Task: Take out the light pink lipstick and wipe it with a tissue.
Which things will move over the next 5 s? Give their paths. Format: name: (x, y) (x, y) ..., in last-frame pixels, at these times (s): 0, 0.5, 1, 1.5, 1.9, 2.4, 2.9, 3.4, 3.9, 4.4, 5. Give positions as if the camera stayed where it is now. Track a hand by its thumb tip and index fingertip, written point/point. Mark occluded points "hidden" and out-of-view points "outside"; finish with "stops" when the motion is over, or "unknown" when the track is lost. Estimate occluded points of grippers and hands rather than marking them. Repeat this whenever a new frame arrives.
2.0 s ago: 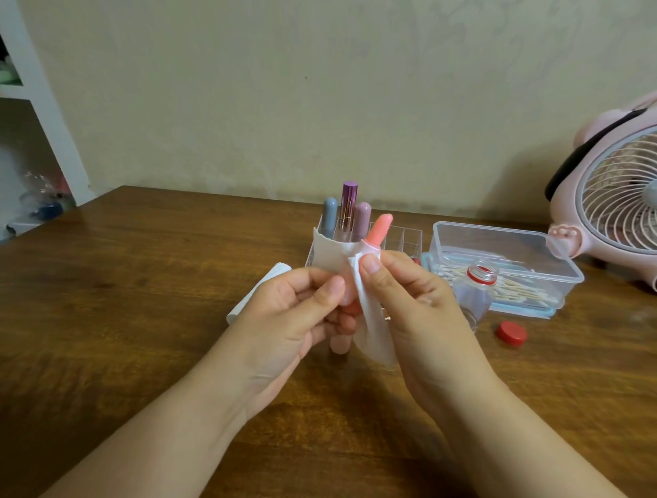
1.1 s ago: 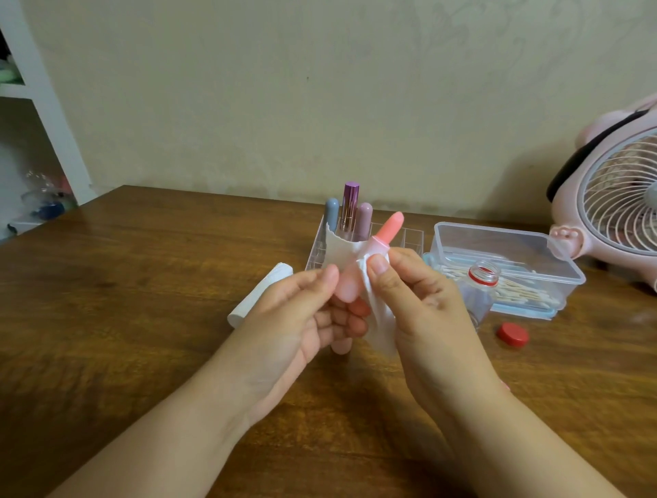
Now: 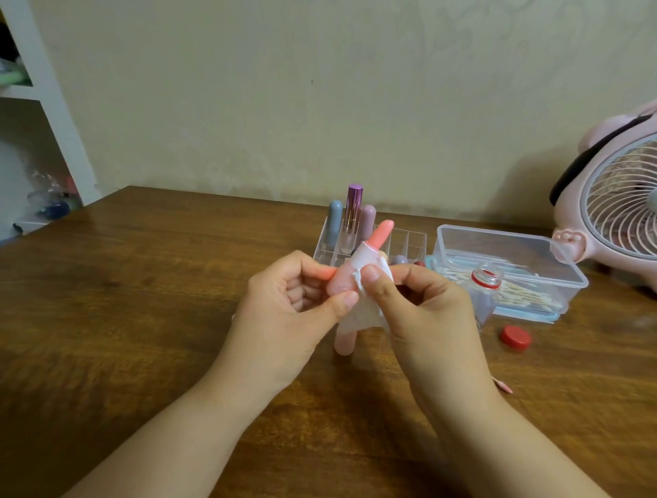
light pink lipstick: (359, 259) (324, 276) (318, 297) (322, 287) stops
translucent pink lipstick cap: (345, 343) (345, 343) (345, 343) (352, 337) (356, 320) (355, 295) (369, 304) (363, 308) (363, 306) (345, 324) (337, 348)
stained white tissue sheet: (366, 305) (402, 291) (386, 315) (403, 340) (429, 329) (393, 329) (382, 337) (375, 343) (374, 343) (408, 283) (393, 357)
left hand: (361, 299)/(351, 278) (330, 298)/(325, 283) (325, 308)/(319, 298) (361, 330)/(352, 301) (362, 316)/(354, 314) (360, 300)/(364, 283) (363, 287)/(369, 294) (365, 294)/(370, 300) (368, 314)/(370, 290) (357, 329)/(357, 297) (353, 345)/(352, 324)
right hand: (362, 267)/(354, 284) (387, 278)/(389, 287) (372, 303)/(374, 310) (374, 309)/(369, 303) (388, 287)/(393, 280) (375, 295)/(357, 294) (377, 308)/(382, 312) (369, 311)/(377, 314) (373, 308)/(377, 313) (398, 286)/(396, 279) (378, 317)/(373, 318)

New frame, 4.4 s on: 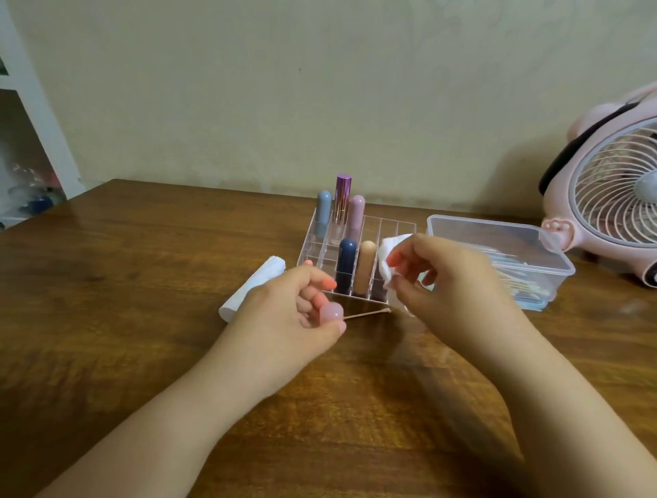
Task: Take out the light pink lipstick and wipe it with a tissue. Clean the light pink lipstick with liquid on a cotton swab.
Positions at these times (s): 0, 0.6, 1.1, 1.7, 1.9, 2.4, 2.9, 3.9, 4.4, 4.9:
translucent pink lipstick cap: (332, 314) (325, 338) stops
stained white tissue sheet: (391, 269) (379, 345) (386, 350) stops
wooden cotton swab: (366, 314) (366, 314) (334, 315) (341, 294) (346, 270) (350, 261) (512, 257) (653, 281) (641, 303) outside
small clear bottle with red neck ring: (478, 275) (478, 275) (478, 275) (478, 275) (478, 275) (478, 275) (478, 275) (498, 288) (509, 286) (509, 291)
left hand: (345, 319)/(345, 287) (342, 335)/(340, 314) (337, 326)/(316, 309) (328, 320)/(319, 307) (341, 293)/(338, 278) (340, 290)/(347, 297) (393, 273)/(390, 248) (482, 299)/(480, 253) (473, 311)/(492, 262) (507, 307)/(493, 248)
right hand: (386, 275)/(383, 268) (367, 307)/(363, 308) (335, 304)/(335, 302) (345, 284)/(339, 284) (369, 254)/(356, 255) (373, 268)/(361, 245) (448, 257)/(447, 263) (560, 276)/(549, 274) (561, 305)/(547, 298) (595, 281)/(582, 278)

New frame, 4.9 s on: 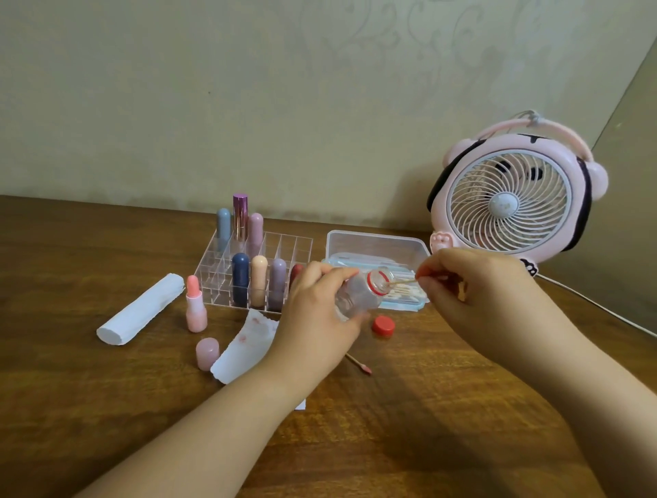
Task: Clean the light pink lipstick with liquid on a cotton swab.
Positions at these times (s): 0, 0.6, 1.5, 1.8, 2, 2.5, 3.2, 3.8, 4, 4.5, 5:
light pink lipstick: (195, 304) (195, 304) (190, 301) (187, 300) (177, 266) (168, 254) (169, 257) (155, 253) (157, 254) stops
wooden cotton swab: (404, 281) (389, 272) (237, 279) (233, 276) (232, 263) (227, 251) (219, 253) stops
small clear bottle with red neck ring: (358, 294) (356, 312) (328, 301) (328, 301) (328, 301) hidden hidden hidden hidden hidden hidden
left hand: (369, 308)/(359, 258) (361, 295)/(333, 259) (213, 309)/(196, 285) (212, 307)/(196, 309) (201, 290)/(200, 283) (188, 273)/(211, 267) (176, 277)/(208, 289) (164, 277)/(201, 287) (176, 272)/(200, 277) (177, 272)/(188, 280) (166, 282)/(198, 270)
right hand: (420, 282)/(414, 280) (405, 276)/(400, 278) (245, 278)/(232, 283) (247, 276)/(228, 280) (242, 262)/(230, 266) (232, 254)/(222, 253) (220, 259)/(212, 257) (227, 256)/(219, 264) (211, 253)/(212, 259) (224, 258)/(216, 267) (219, 257)/(214, 255)

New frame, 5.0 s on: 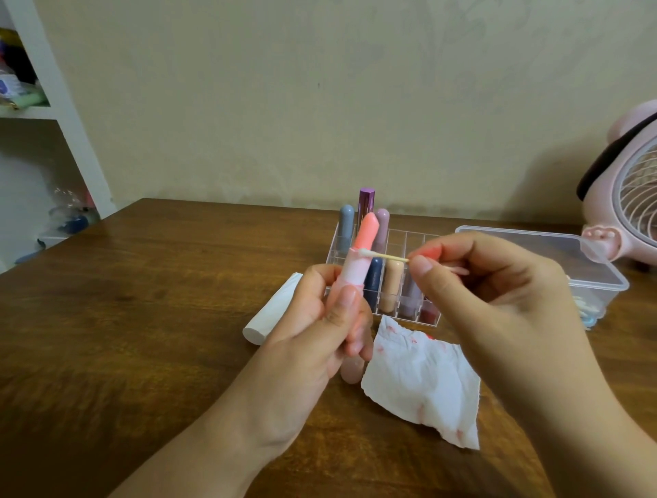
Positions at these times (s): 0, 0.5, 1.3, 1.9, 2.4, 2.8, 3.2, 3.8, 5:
wooden cotton swab: (409, 261) (406, 263) (416, 262) (418, 260) (421, 260) (425, 259) (420, 260) (424, 260) (409, 271)
left hand: (357, 296)/(374, 280) (370, 286)/(380, 286) (358, 292)/(381, 278) (361, 295)/(383, 303) (363, 291)/(393, 299) (348, 280)/(400, 293) (383, 294)/(377, 285) (366, 292)/(389, 296) (347, 274)/(401, 295)
right hand: (409, 267)/(403, 264) (406, 271)/(400, 278) (416, 268)/(410, 269) (421, 265)/(412, 265) (421, 266)/(414, 274) (414, 261)/(420, 278) (410, 261)/(416, 278) (415, 261)/(417, 277) (411, 275)/(406, 275)

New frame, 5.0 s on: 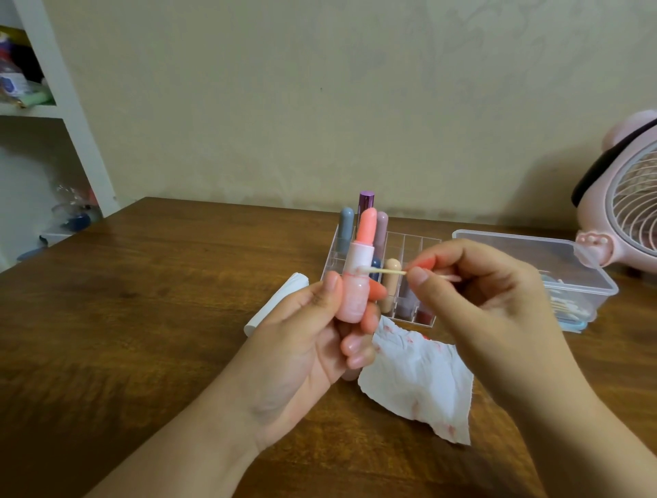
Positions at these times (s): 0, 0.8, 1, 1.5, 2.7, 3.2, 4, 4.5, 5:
left hand: (346, 274)/(397, 295) (357, 285)/(396, 288) (360, 287)/(387, 292) (360, 287)/(390, 304) (368, 291)/(391, 294) (370, 298)/(380, 284) (372, 304)/(363, 290) (371, 287)/(386, 276) (369, 292)/(391, 290)
right hand: (407, 277)/(402, 277) (397, 282)/(393, 290) (404, 285)/(394, 290) (399, 283)/(393, 276) (402, 280)/(395, 286) (398, 284)/(392, 289) (394, 279)/(391, 286) (399, 286)/(389, 291) (402, 277)/(395, 281)

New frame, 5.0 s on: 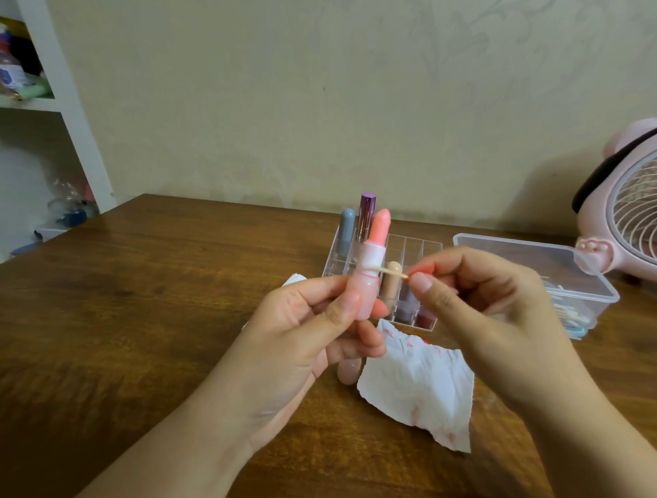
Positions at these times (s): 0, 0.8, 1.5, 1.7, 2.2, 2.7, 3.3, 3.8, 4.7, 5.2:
wooden cotton swab: (406, 276) (403, 277) (406, 272) (409, 272) (412, 266) (413, 266) (401, 281) (393, 283) (400, 281) (414, 267)
left hand: (372, 295)/(394, 293) (378, 302)/(377, 286) (369, 300)/(377, 279) (368, 300)/(377, 281) (371, 304)/(371, 281) (369, 298)/(377, 282) (363, 297)/(391, 288) (370, 305)/(365, 275) (364, 298)/(380, 278) (368, 304)/(375, 278)
right hand: (406, 281)/(399, 285) (397, 278)/(398, 289) (411, 280)/(401, 284) (412, 279)/(404, 287) (411, 270)/(408, 278) (415, 274)/(407, 276) (403, 283)/(397, 290) (396, 291)/(392, 296) (400, 283)/(399, 290) (418, 272)/(413, 283)

